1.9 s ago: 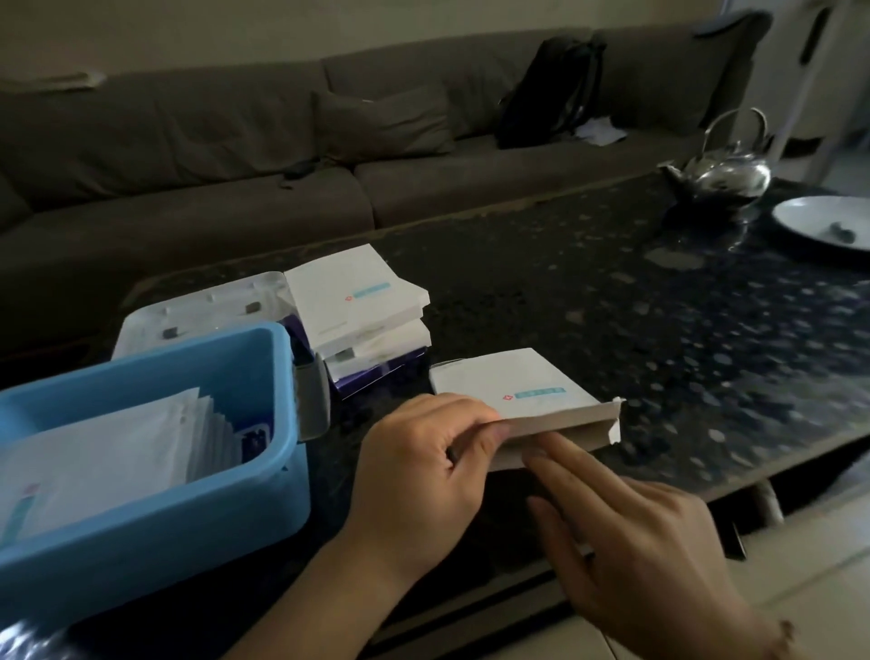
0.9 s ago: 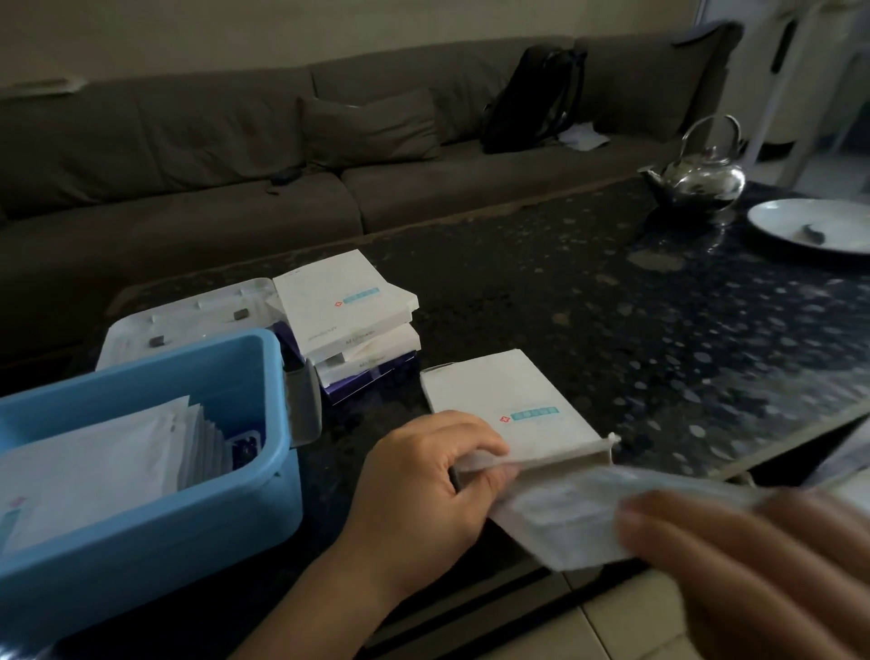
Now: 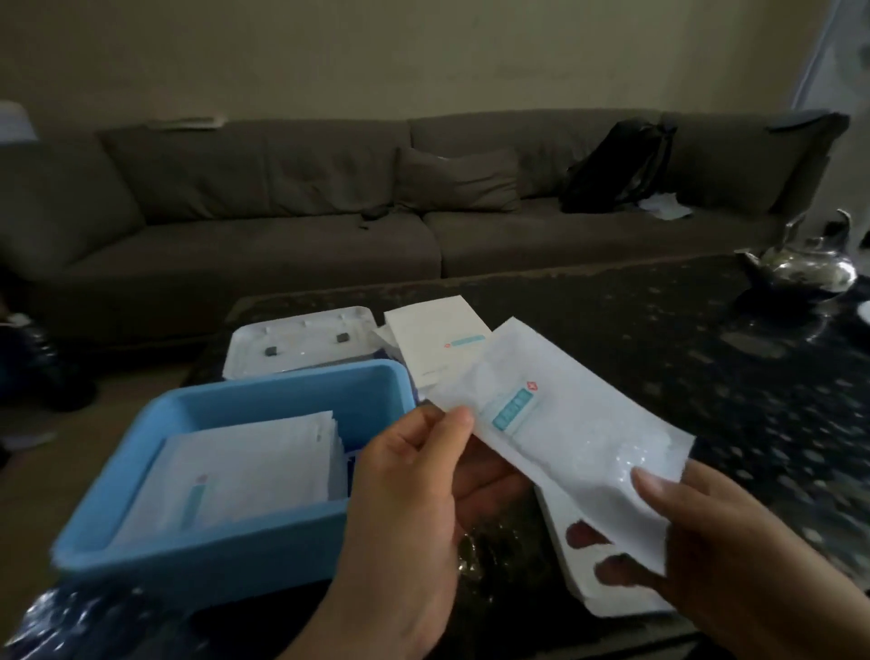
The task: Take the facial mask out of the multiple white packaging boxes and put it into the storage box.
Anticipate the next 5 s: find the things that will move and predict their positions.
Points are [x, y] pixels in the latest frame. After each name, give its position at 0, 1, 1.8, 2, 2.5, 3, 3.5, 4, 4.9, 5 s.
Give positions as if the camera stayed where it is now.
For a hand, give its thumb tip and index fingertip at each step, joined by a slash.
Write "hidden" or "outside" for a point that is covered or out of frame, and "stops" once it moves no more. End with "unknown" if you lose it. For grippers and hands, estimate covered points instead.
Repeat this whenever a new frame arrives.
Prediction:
white facial mask sachet: [564, 433] [162, 423] [231, 473] [232, 473] [263, 467] stops
white facial mask sachet: hidden hidden hidden hidden hidden hidden hidden hidden [703, 595] [671, 578]
white mask box with end flap: [591, 565] [591, 565] [591, 565] [591, 565] [591, 565] [631, 511] [637, 479] [635, 479] [608, 541] [608, 541]
left hand: [487, 404]/[503, 396] [117, 392]/[99, 353] [158, 444]/[195, 412] [159, 441]/[197, 431] [223, 357]/[222, 327] [637, 626]/[627, 565] [611, 489]/[605, 500] [627, 483]/[615, 493] [649, 467]/[677, 524] [631, 470]/[649, 502]
right hand: [728, 583]/[575, 444] [288, 472]/[278, 319] [299, 478]/[316, 434] [302, 483]/[327, 463] [374, 366]/[361, 341] [741, 444]/[732, 431] [679, 601]/[658, 561] [658, 549]/[630, 530] [687, 497]/[667, 481] [667, 484]/[639, 467]

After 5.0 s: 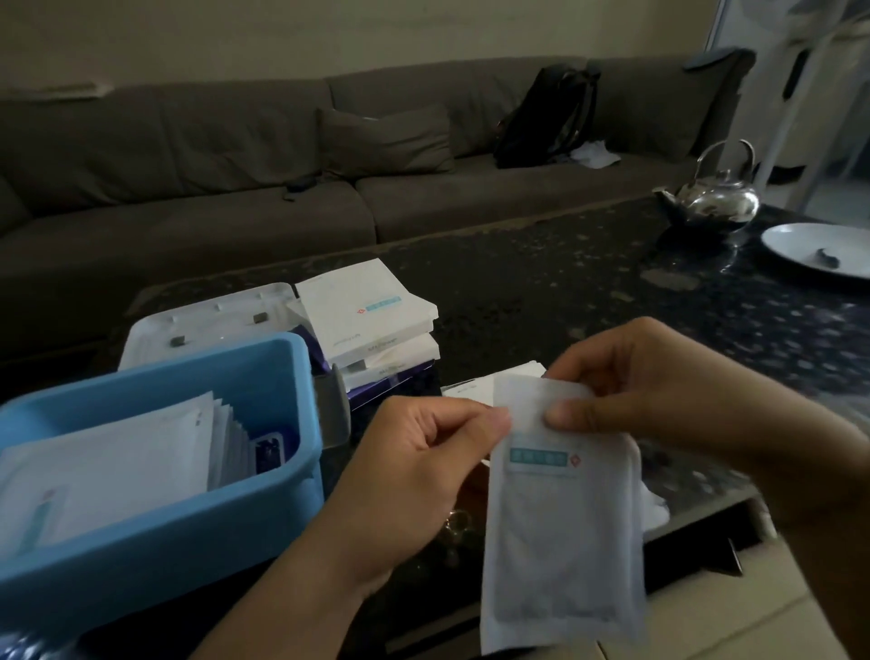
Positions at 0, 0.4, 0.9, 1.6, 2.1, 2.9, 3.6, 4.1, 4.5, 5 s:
white facial mask sachet: [561, 514] [442, 368] [250, 349] [74, 424] [91, 476] [108, 473] stops
white facial mask sachet: hidden hidden hidden hidden hidden hidden hidden hidden [555, 482] [619, 513]
white mask box with end flap: [483, 388] [483, 388] [483, 388] [483, 388] [483, 388] [483, 388] [551, 450] [546, 409] [548, 412] [510, 510]
left hand: [509, 412]/[536, 442] [340, 329]/[371, 338] [74, 360]/[133, 366] outside outside [388, 499]/[377, 487] [560, 552]/[556, 524] [518, 411]/[523, 419] [522, 416]/[527, 436] [528, 442]/[574, 458]
right hand: [548, 421]/[527, 408] [526, 317]/[471, 356] [346, 388]/[332, 292] [177, 427]/[159, 305] [144, 454]/[187, 387] [352, 421]/[330, 357] [617, 467]/[611, 450] [512, 502]/[510, 442] [582, 504]/[559, 512] [623, 408]/[603, 394]

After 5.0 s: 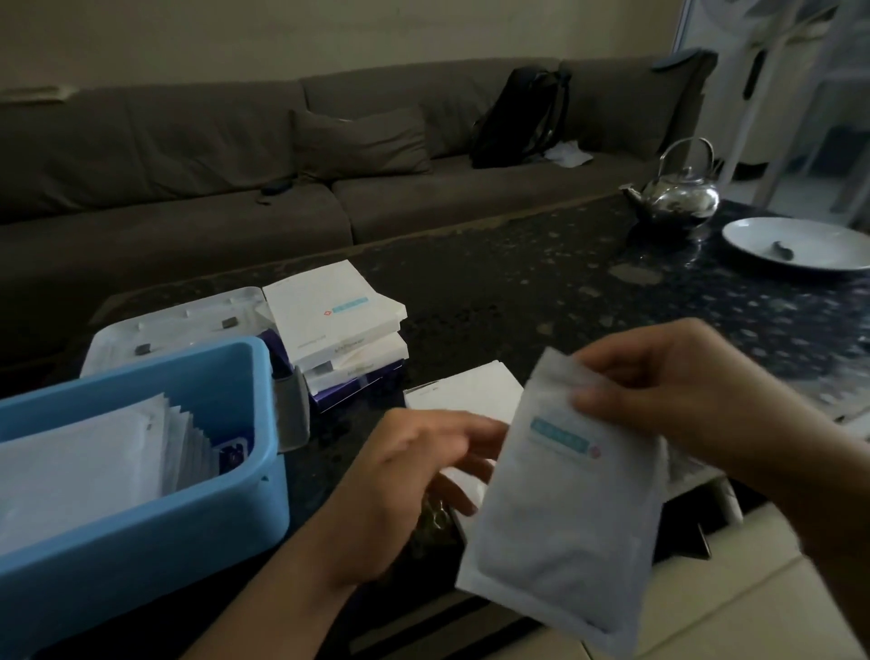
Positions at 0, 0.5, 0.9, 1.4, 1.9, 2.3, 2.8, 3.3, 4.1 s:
white facial mask sachet: [568, 501] [408, 394] [181, 371] [84, 466] [75, 483] [78, 486] [48, 480] stops
white mask box with end flap: [469, 401] [469, 401] [469, 401] [469, 401] [469, 401] [469, 401] [469, 401] [508, 408] [491, 418]
left hand: [475, 435]/[523, 449] [320, 361]/[349, 344] outside outside outside outside [501, 570]/[509, 488] [467, 404]/[489, 400] [480, 460]/[493, 442]
right hand: [567, 397]/[546, 385] [429, 408]/[414, 402] [216, 379]/[239, 349] [59, 414]/[65, 415] [13, 501]/[36, 422] [25, 480]/[41, 388] [581, 376]/[565, 343] [509, 502]/[494, 470] [583, 515]/[529, 513]

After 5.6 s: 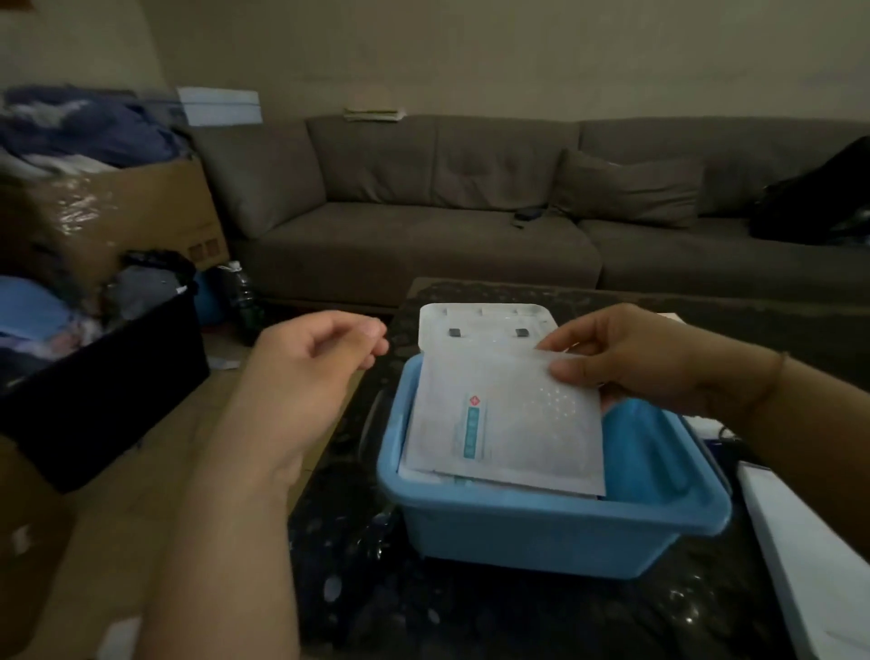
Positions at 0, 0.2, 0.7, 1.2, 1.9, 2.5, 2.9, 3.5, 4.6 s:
white facial mask sachet: [506, 419] [502, 434] [500, 445] [426, 424] stops
white mask box with end flap: [813, 565] [813, 565] [813, 565] [813, 565] outside outside outside outside outside
left hand: [373, 319]/[393, 323] [411, 335]/[423, 331] [451, 464]/[457, 390] [773, 489]/[788, 444] outside outside outside outside outside
right hand: [553, 369]/[535, 361] [532, 389]/[520, 380] [510, 418]/[493, 389] outside [849, 481]/[832, 495] [826, 490]/[809, 485] [841, 491]/[823, 492] outside/[855, 456] outside

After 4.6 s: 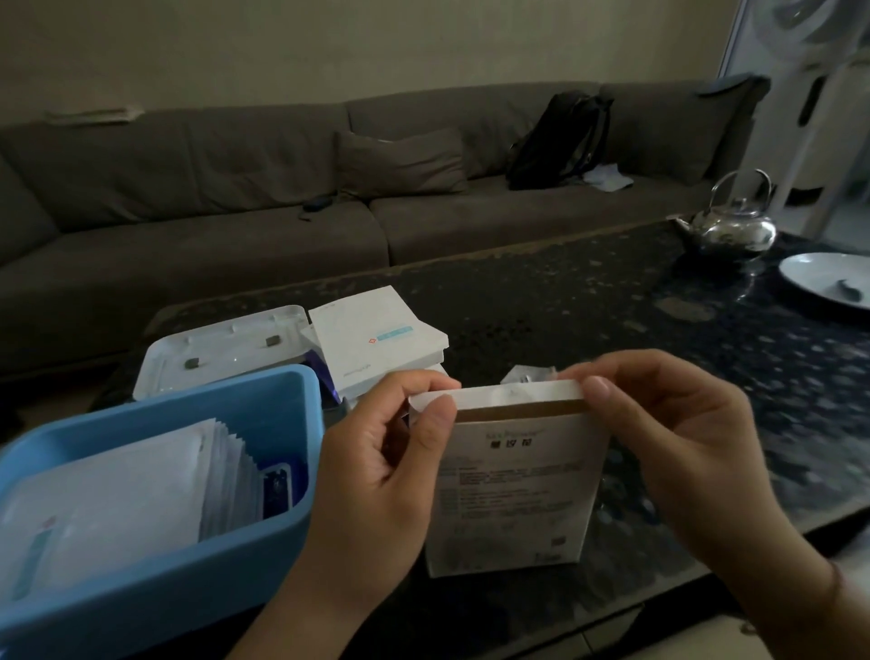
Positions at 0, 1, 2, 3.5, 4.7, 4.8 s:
white mask box with end flap: [514, 483] [515, 490] [525, 496] [517, 483] [576, 379] [576, 379]
white mask box: [375, 339] [375, 339] [375, 339] [375, 339] [516, 300] [560, 313]
left hand: [449, 399]/[472, 392] [454, 401]/[469, 413] [493, 436]/[493, 424] [510, 440]/[490, 402] [537, 364]/[514, 319] [558, 371]/[557, 331]
right hand: [597, 388]/[574, 376] [571, 411]/[575, 414] [562, 360]/[533, 371] [594, 480]/[594, 433] [576, 331]/[560, 338] [679, 289]/[623, 304]

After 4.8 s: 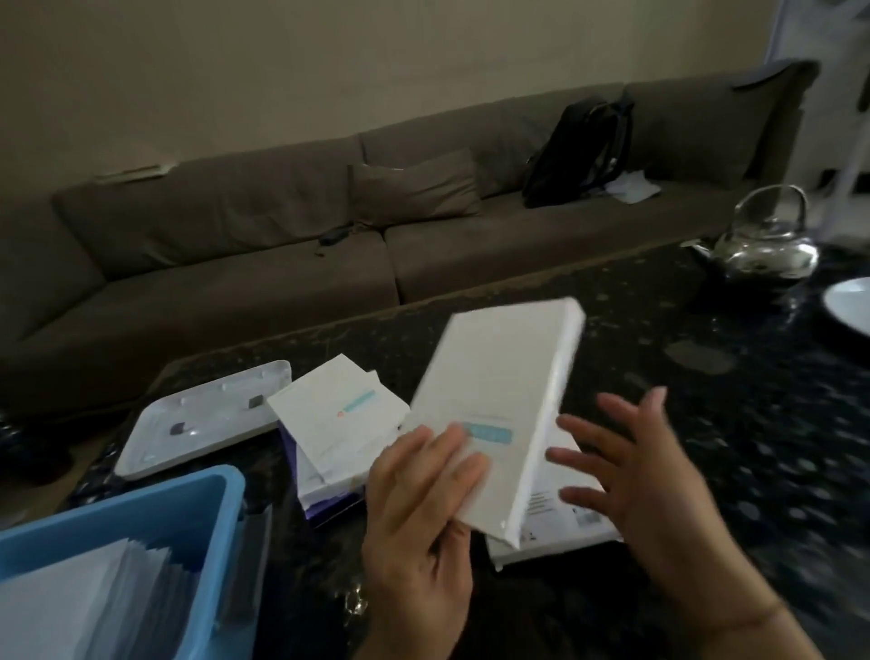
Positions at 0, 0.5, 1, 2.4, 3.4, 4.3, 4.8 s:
white mask box with end flap: [560, 506] [536, 466] [558, 541] [538, 519] [496, 522] [543, 519] [563, 518]
white mask box: [492, 415] [676, 435] [556, 443] [527, 446] [500, 458] [538, 489] [558, 505]
pair of white mask boxes: [340, 419] [340, 419] [340, 419] [340, 419] [384, 349] [527, 456] [521, 409]
left hand: [483, 491]/[476, 447] [607, 528]/[558, 443] [516, 507]/[466, 462] [545, 526]/[496, 456] [360, 439]/[291, 419] [535, 498]/[471, 434] [546, 450]/[479, 415]
right hand: [636, 384]/[588, 384] [713, 451]/[795, 407] [594, 471]/[642, 465] [580, 509]/[556, 441] [411, 351]/[421, 344] [482, 353]/[485, 287] [547, 399]/[554, 381]

